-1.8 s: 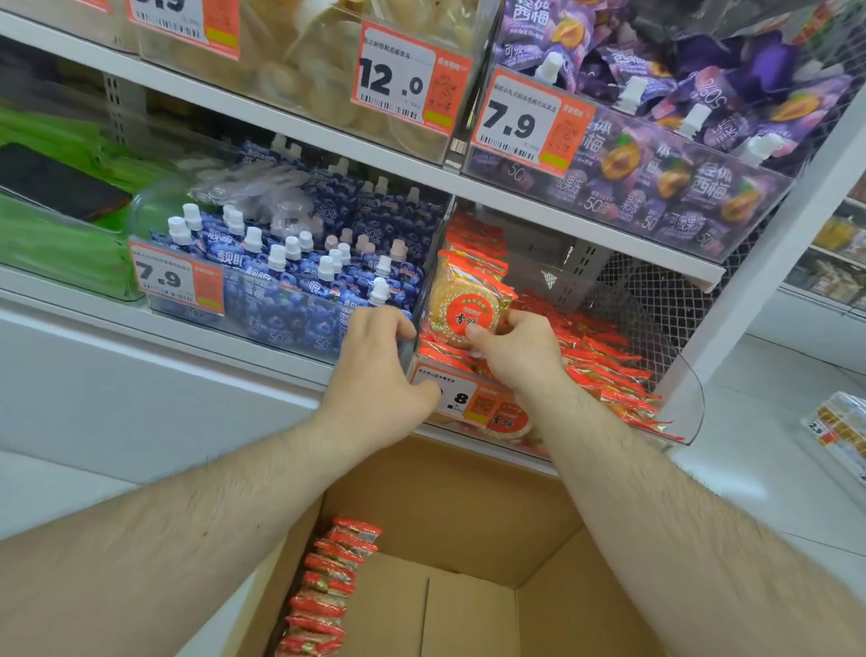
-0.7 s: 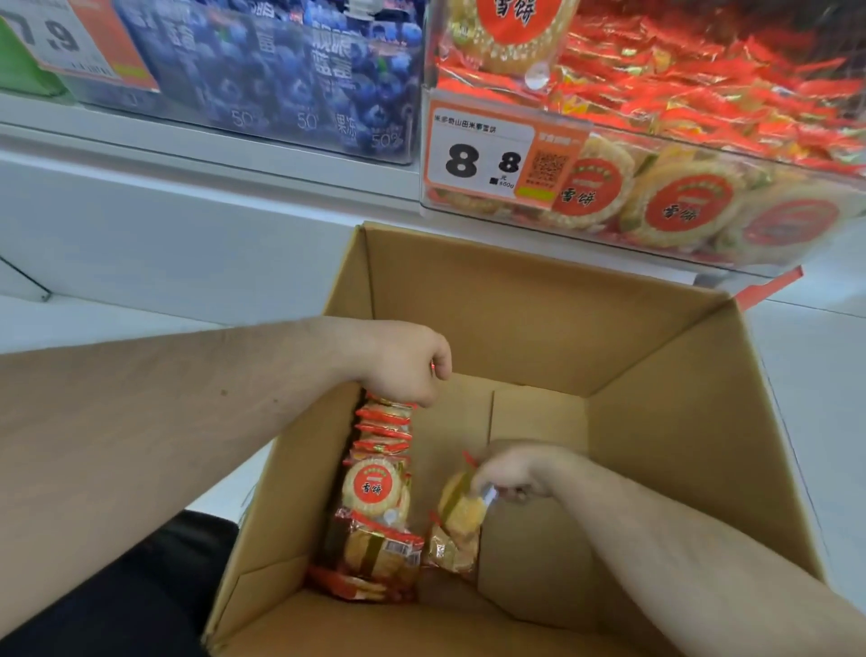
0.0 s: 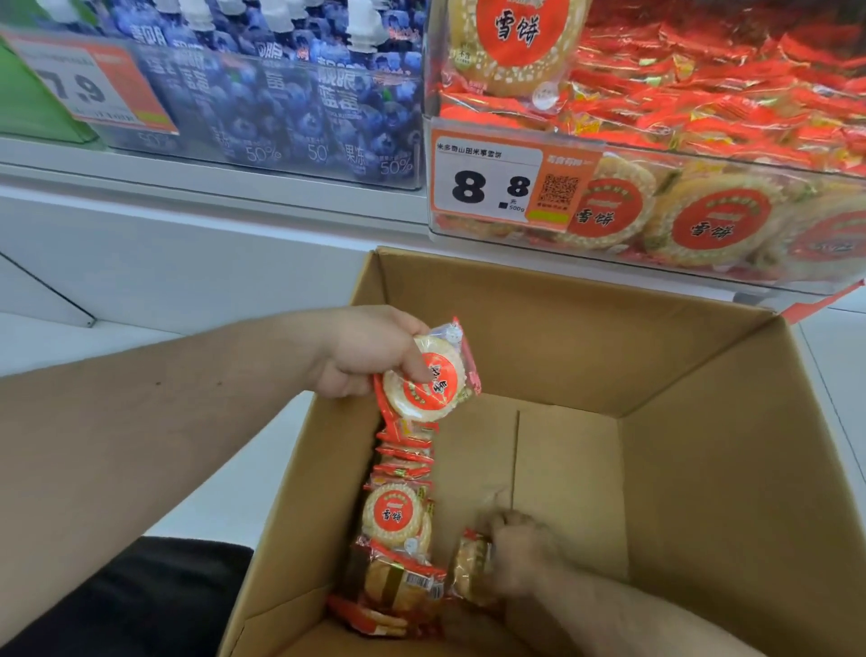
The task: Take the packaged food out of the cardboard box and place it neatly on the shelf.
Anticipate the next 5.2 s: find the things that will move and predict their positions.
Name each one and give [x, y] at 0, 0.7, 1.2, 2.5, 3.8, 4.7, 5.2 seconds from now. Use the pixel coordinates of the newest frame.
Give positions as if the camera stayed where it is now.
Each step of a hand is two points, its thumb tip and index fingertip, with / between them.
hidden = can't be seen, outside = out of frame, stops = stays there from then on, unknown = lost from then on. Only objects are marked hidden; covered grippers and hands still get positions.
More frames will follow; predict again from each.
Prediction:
red-trimmed rice cracker packet: [428, 378] [423, 311] [463, 272] [554, 232] hidden hidden hidden
red-trimmed rice cracker packet: [474, 568] [550, 402] [666, 369] [574, 256] outside outside outside
left hand: [429, 381]/[448, 368] [409, 311]/[447, 278] [465, 251]/[475, 235] [612, 211]/[625, 104] [450, 48]/outside [427, 337]/[441, 330] [413, 336]/[430, 326]
right hand: [475, 578]/[492, 517] [570, 418]/[573, 386] [645, 373]/[730, 328] [542, 286]/[565, 212] outside [481, 272]/[475, 284] [437, 396]/[435, 390]

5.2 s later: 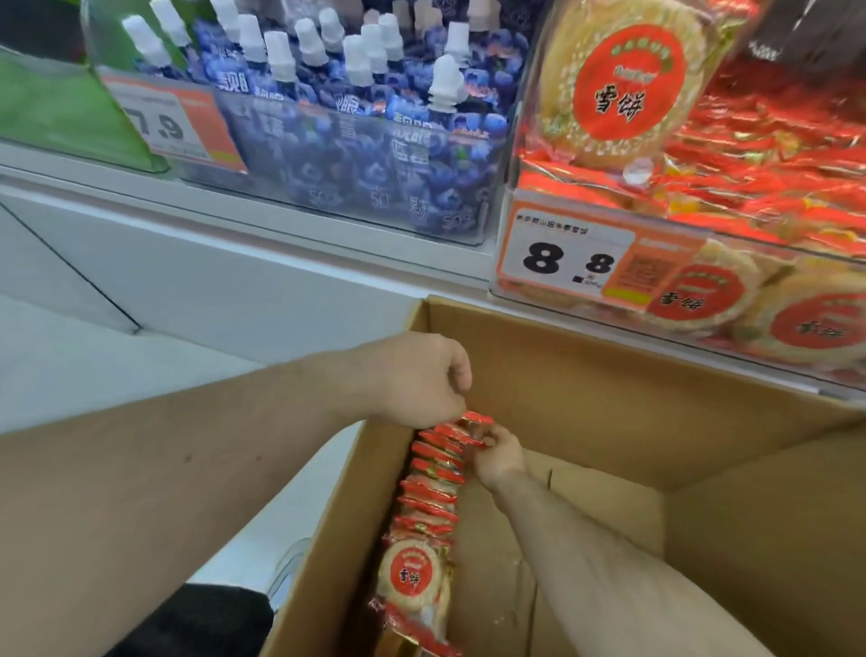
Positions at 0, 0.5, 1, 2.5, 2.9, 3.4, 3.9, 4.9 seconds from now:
red-trimmed rice cracker packet: [470, 425] [475, 417] [444, 362] [676, 309] hidden hidden hidden hidden
red-trimmed rice cracker packet: [453, 438] [453, 438] [456, 426] [681, 315] outside [749, 11] [724, 17] [753, 7]
left hand: [459, 398]/[476, 388] [481, 417]/[478, 352] [434, 355]/[465, 306] [666, 318]/[678, 66] [562, 126]/[573, 20] [522, 123]/[570, 20] [520, 128]/[570, 20] [456, 384]/[481, 364]
right hand: [467, 447]/[466, 440] [484, 477]/[502, 467] [469, 426]/[474, 416] [666, 337]/[728, 228] outside [739, 12]/[773, 19] [737, 45]/[732, 52] [491, 441]/[476, 434]

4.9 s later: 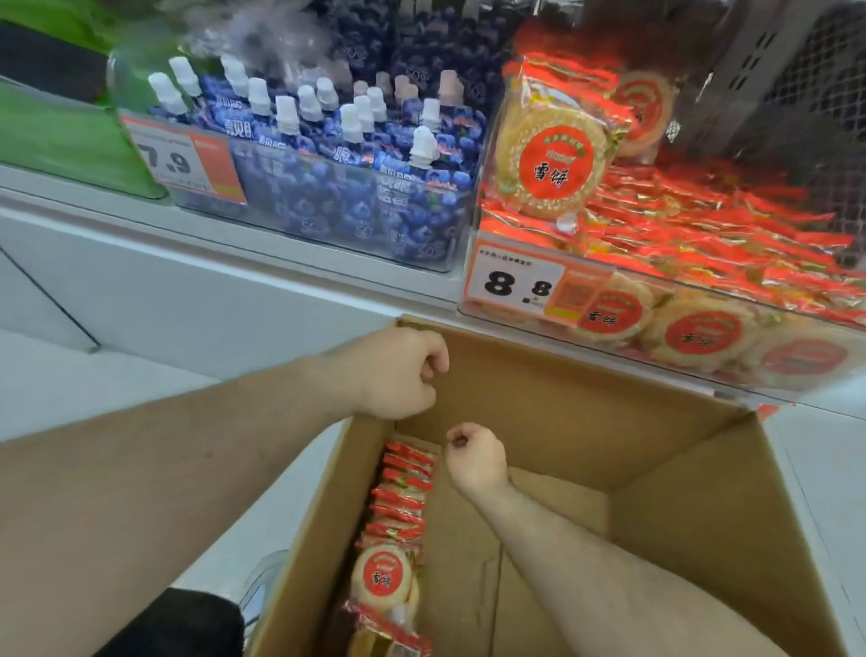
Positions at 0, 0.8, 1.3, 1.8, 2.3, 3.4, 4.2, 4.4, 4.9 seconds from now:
red-trimmed rice cracker packet: [410, 454] [419, 452] [429, 430] [416, 370] [411, 370] [563, 326] hidden hidden hidden
red-trimmed rice cracker packet: [406, 467] [406, 467] [406, 467] [406, 467] [435, 454] [572, 337] [650, 123] [636, 129] [633, 130]
left hand: [428, 388]/[448, 371] [437, 394]/[450, 378] [436, 390]/[436, 360] [416, 372]/[441, 325] [407, 374]/[436, 327] [581, 347]/[623, 165] [531, 274]/[515, 120] [529, 278]/[519, 127] [519, 261]/[503, 165]
right hand: [455, 446]/[442, 440] [442, 465]/[440, 456] [449, 467]/[448, 464] [461, 456]/[445, 444] [456, 476]/[451, 471] [568, 356]/[609, 290] [655, 123]/[684, 112] [641, 126]/[653, 137] [635, 146]/[665, 140]

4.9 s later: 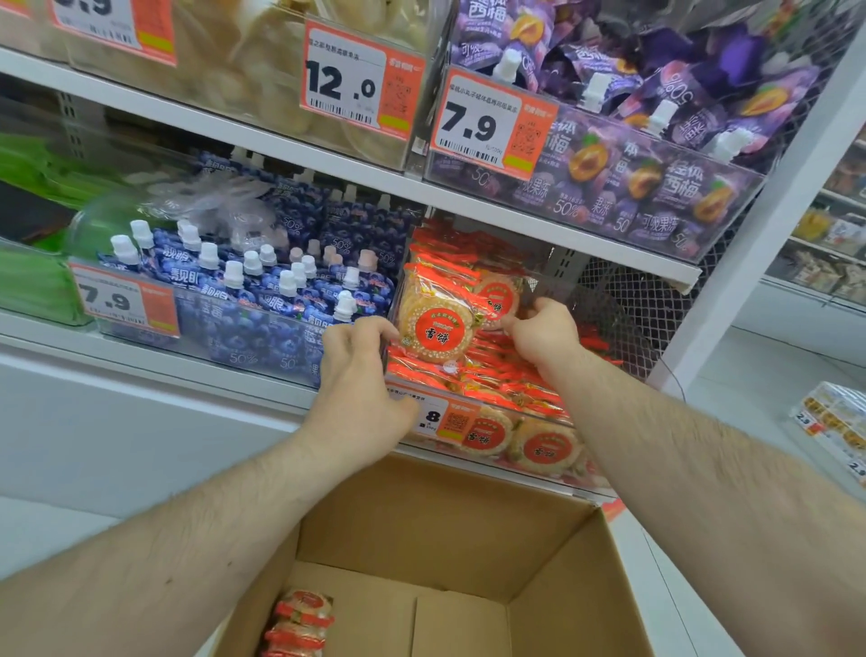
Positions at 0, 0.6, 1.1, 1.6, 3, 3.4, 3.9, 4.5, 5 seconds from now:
red-trimmed rice cracker packet: [306, 604] [306, 604] [315, 598] [346, 503] [433, 482] hidden hidden hidden hidden
red-trimmed rice cracker packet: hidden [304, 625] [304, 625] [304, 625] [486, 506] [480, 477] [554, 364] [497, 316] [499, 311]
left hand: [416, 399]/[403, 335] [359, 518]/[380, 500] [342, 513]/[356, 492] [337, 508]/[351, 451] [431, 543]/[458, 431] [465, 500]/[463, 408] [475, 415]/[465, 327] [440, 412]/[412, 324] [411, 404]/[371, 313]
right hand: [497, 311]/[518, 306] [367, 564]/[356, 562] [328, 616]/[325, 608] [358, 556]/[368, 538] [495, 557]/[487, 544] [483, 516]/[498, 484] [556, 375]/[568, 361] [496, 310]/[515, 317] [511, 323]/[538, 312]

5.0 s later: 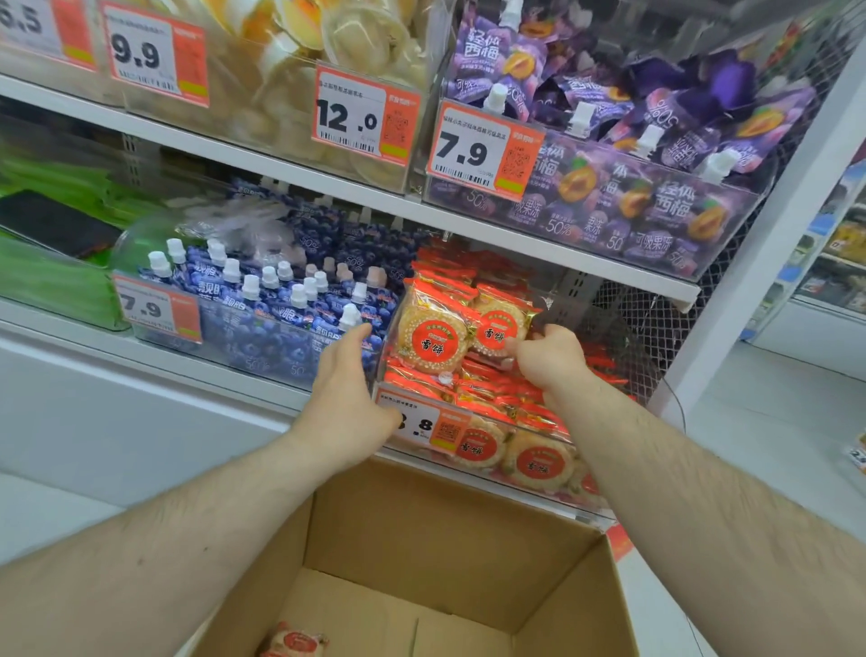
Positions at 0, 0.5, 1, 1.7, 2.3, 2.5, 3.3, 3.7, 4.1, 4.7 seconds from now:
red-trimmed rice cracker packet: [298, 642] [298, 642] [297, 643] [314, 505] [317, 511] [323, 508] [429, 507] [449, 489] hidden hidden
red-trimmed rice cracker packet: hidden hidden hidden [292, 654] outside [343, 647] [446, 509] [470, 493] [527, 348] [494, 344]
left hand: [402, 411]/[369, 324] [349, 529]/[357, 495] [325, 531]/[334, 505] [315, 520]/[344, 459] [313, 528]/[347, 467] [311, 532]/[353, 466] [443, 545]/[449, 469] [452, 523]/[476, 380] [426, 421]/[431, 319] [412, 441]/[400, 336]
right hand: [508, 338]/[538, 328] [373, 535]/[360, 529] outside [344, 589]/[351, 557] outside [366, 653]/[361, 655] [469, 545]/[476, 531] [472, 495]/[480, 470] [531, 356]/[540, 345] [492, 344]/[502, 364]

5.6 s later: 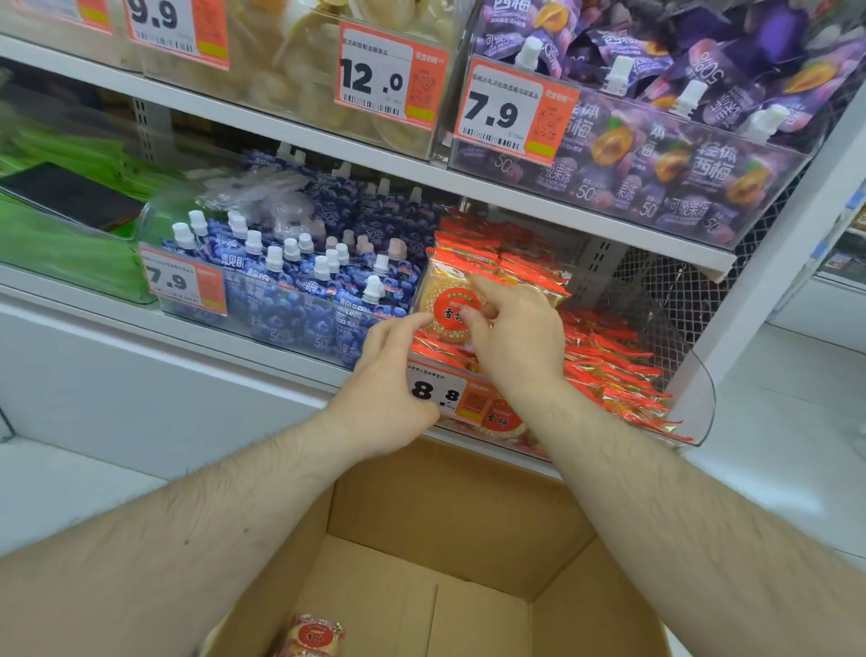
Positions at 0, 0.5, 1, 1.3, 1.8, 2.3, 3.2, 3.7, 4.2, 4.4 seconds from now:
red-trimmed rice cracker packet: outside outside outside outside outside [338, 542] [379, 496] [509, 478] hidden hidden
red-trimmed rice cracker packet: hidden hidden hidden hidden outside outside [449, 558] [533, 486] [639, 425] [630, 425]
left hand: [430, 403]/[432, 308] [430, 400]/[433, 307] [384, 494]/[401, 466] [350, 543]/[370, 521] [350, 540]/[368, 521] [339, 549]/[376, 484] [365, 508]/[408, 424] [492, 518]/[501, 393] [467, 345]/[410, 359] [464, 328]/[424, 359]
right hand: [464, 299]/[475, 261] [447, 310]/[463, 263] [427, 446]/[417, 438] [339, 618]/[347, 617] outside/[354, 649] [357, 526]/[334, 542] [446, 564]/[459, 557] [528, 474]/[534, 467] [615, 431]/[600, 416] [604, 429]/[598, 415]

